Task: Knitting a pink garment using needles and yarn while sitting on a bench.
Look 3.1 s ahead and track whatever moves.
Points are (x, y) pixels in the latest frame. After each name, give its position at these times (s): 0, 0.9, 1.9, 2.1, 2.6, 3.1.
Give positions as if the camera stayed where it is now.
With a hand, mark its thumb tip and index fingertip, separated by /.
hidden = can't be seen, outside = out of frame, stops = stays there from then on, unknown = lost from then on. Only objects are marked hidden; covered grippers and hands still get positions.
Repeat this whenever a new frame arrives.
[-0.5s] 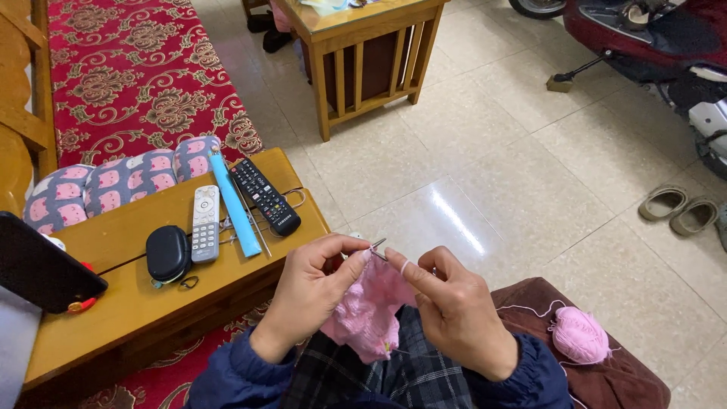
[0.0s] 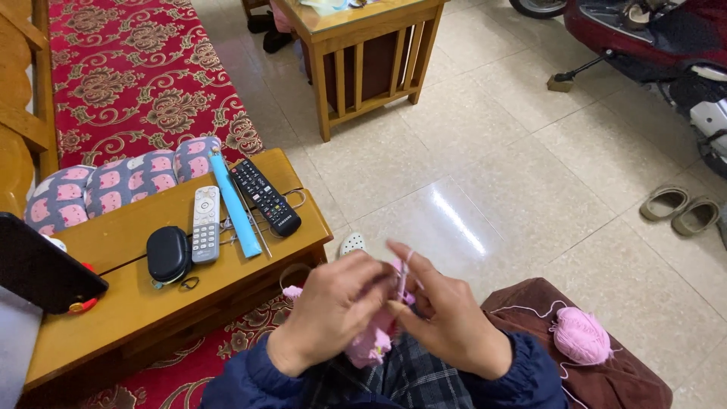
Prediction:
pink knitting on circular needles: (376, 324) (377, 323) (363, 309) (363, 303) (366, 317) (359, 331)
left hand: (394, 281)/(394, 275) (399, 289)/(402, 280) (369, 255)/(388, 253) (364, 259)/(376, 254) (380, 274)/(388, 269) (393, 300)/(398, 295)
right hand: (398, 305)/(391, 244) (397, 302)/(388, 250) (402, 282)/(394, 264) (407, 278)/(399, 257) (387, 287)/(389, 286) (388, 306)/(374, 266)

